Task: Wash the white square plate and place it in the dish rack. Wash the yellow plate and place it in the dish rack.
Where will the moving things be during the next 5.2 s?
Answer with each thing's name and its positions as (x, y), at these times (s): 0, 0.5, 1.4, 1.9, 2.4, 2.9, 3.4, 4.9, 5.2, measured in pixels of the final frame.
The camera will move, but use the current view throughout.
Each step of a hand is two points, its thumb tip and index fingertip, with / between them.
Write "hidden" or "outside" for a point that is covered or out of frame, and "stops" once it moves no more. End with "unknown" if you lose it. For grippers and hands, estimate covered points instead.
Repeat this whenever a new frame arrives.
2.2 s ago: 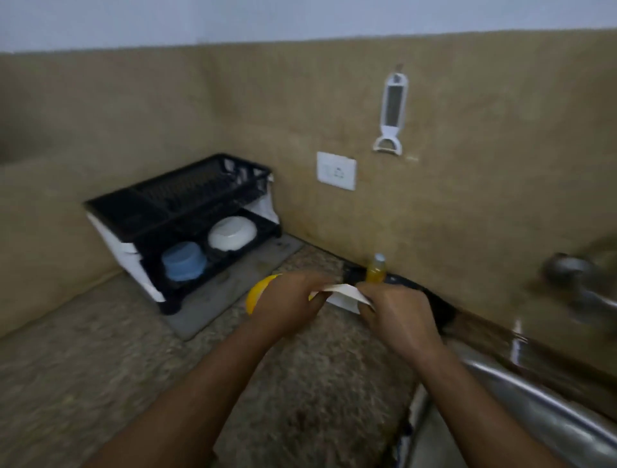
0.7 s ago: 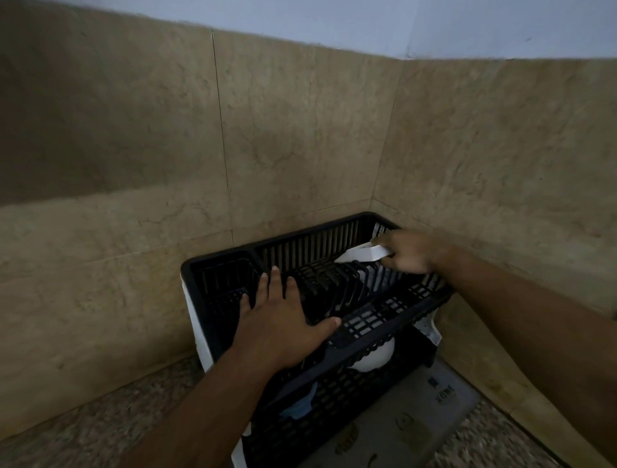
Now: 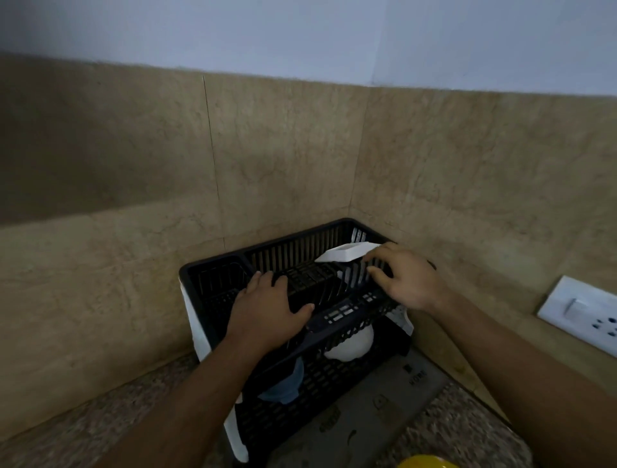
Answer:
yellow-rimmed plate: (427, 462) (427, 462) outside hidden hidden hidden hidden hidden hidden
left hand: (314, 302)/(284, 273) (390, 427)/(375, 439) outside outside unknown
right hand: (370, 267)/(364, 259) (484, 460)/outside outside unknown

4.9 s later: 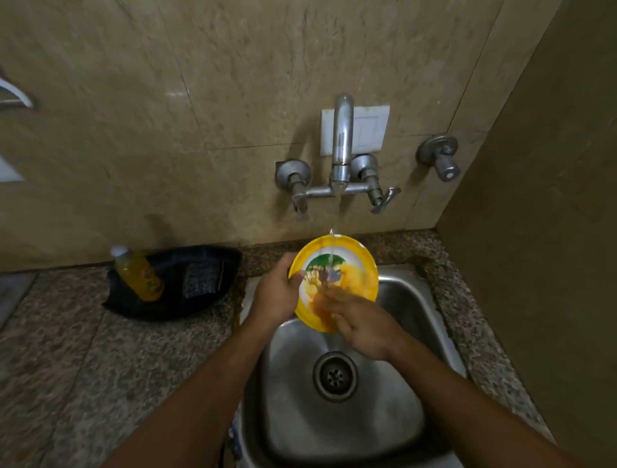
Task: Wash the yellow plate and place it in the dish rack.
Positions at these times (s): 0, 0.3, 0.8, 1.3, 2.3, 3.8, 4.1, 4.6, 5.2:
yellow-rimmed plate: (334, 282) (322, 293) (316, 304) (332, 277) (333, 274) (353, 298) (354, 289) (339, 276) (337, 266)
left hand: (304, 271)/(306, 260) (295, 283)/(300, 263) (288, 298)/(291, 275) (300, 270)/(305, 262) (301, 260)/(305, 248) (318, 282)/(326, 281) (315, 275)/(322, 271) (303, 263)/(305, 257) (308, 252)/(312, 251)
right hand: (334, 316)/(317, 299) (380, 305)/(366, 299) (375, 315)/(363, 306) (313, 319)/(311, 291) (325, 320)/(346, 300) (330, 313)/(330, 279) (323, 308)/(327, 273) (323, 336)/(315, 285) (324, 295)/(313, 272)

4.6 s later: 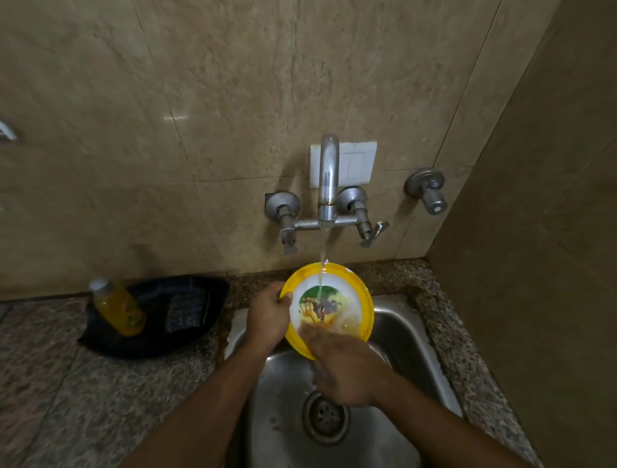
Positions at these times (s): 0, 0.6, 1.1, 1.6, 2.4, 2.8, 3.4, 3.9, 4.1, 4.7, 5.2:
yellow-rimmed plate: (328, 310) (326, 299) (325, 310) (318, 315) (318, 311) (315, 315) (318, 316) (323, 327) (326, 329) (320, 345) (294, 342)
left hand: (291, 295)/(294, 289) (296, 286)/(301, 284) (297, 275)/(303, 279) (293, 279)/(302, 282) (285, 286)/(291, 281) (300, 275)/(307, 280) (299, 280)/(305, 293) (294, 295)/(301, 298) (298, 299)/(305, 303) (292, 305)/(305, 312) (262, 310)/(274, 320)
right hand: (311, 376)/(303, 320) (312, 332)/(301, 306) (302, 360)/(298, 319) (316, 361)/(304, 329) (311, 361)/(292, 322) (299, 389)/(295, 336) (319, 356)/(326, 322) (297, 356)/(292, 322) (312, 341)/(313, 307) (311, 335)/(318, 300) (289, 325)/(300, 286)

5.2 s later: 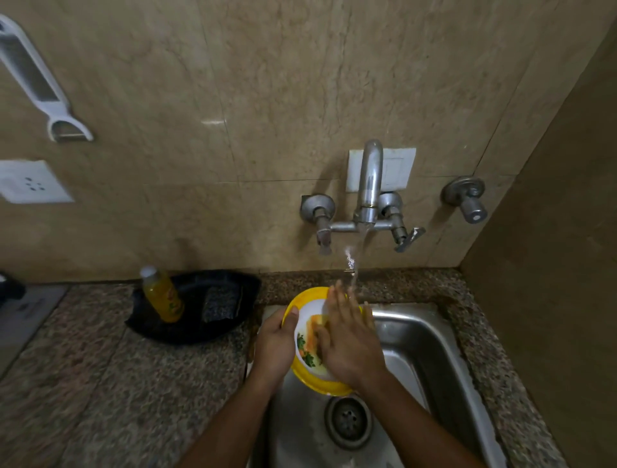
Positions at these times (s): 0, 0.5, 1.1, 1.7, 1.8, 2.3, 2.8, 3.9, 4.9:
yellow-rimmed plate: (324, 341) (331, 359) (341, 330) (317, 332) (314, 338) (318, 315) (317, 323) (352, 297) (373, 320)
left hand: (295, 307)/(305, 318) (325, 299)/(317, 324) (307, 285)/(315, 294) (282, 292)/(288, 297) (281, 296)/(293, 310) (275, 304)/(284, 303) (300, 277)/(305, 296) (315, 272)/(326, 277) (340, 287)/(346, 306)
right hand: (320, 324)/(332, 287) (336, 314)/(335, 301) (321, 317)/(340, 280) (336, 350)/(344, 315) (339, 358)/(342, 323) (349, 334)/(357, 289) (350, 318)/(337, 283) (347, 367)/(336, 324) (349, 334)/(351, 304)

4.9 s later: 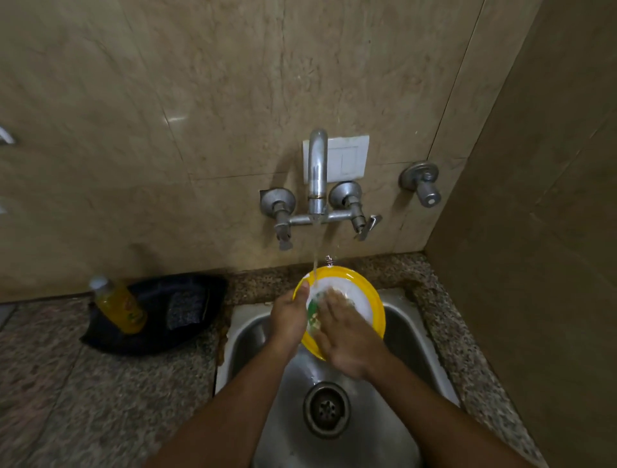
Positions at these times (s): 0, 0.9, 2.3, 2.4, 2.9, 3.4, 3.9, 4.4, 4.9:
yellow-rimmed plate: (339, 311) (321, 311) (306, 319) (307, 319) (306, 315) (305, 324) (304, 314) (298, 312) (310, 317)
left hand: (305, 281)/(313, 299) (294, 297)/(302, 283) (285, 281)/(294, 297) (287, 281)/(294, 298) (273, 281)/(284, 302) (287, 264)/(289, 290) (265, 272)/(276, 294) (247, 290)/(264, 302) (272, 274)/(283, 295)
right hand: (314, 327)/(318, 297) (348, 302)/(351, 306) (309, 315)/(305, 286) (322, 306)/(322, 278) (328, 291)/(328, 275) (305, 277)/(300, 286) (321, 298)/(324, 271) (321, 300)/(329, 271) (339, 283)/(335, 293)

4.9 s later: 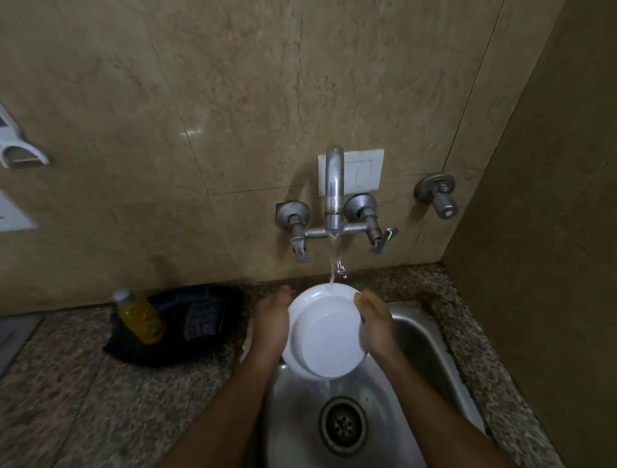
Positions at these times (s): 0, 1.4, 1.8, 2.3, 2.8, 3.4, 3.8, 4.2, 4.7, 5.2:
yellow-rimmed plate: (326, 331) (303, 324) (322, 342) (312, 328) (311, 328) (318, 320) (336, 323) (327, 309) (336, 316) (355, 312)
left hand: (287, 287)/(299, 308) (259, 298)/(272, 310) (306, 288)/(312, 309) (280, 292)/(291, 310) (270, 298)/(283, 314) (282, 293)/(293, 309) (297, 293)/(311, 311) (292, 286)/(305, 299) (305, 286)/(315, 298) (328, 290)/(337, 291)
right hand: (354, 296)/(351, 307) (334, 313)/(337, 286) (336, 310)/(330, 293) (323, 319)/(322, 285) (329, 322)/(334, 288) (327, 298)/(340, 268) (317, 320)/(324, 281) (318, 335)/(318, 294) (349, 303)/(357, 270) (388, 313)/(371, 307)

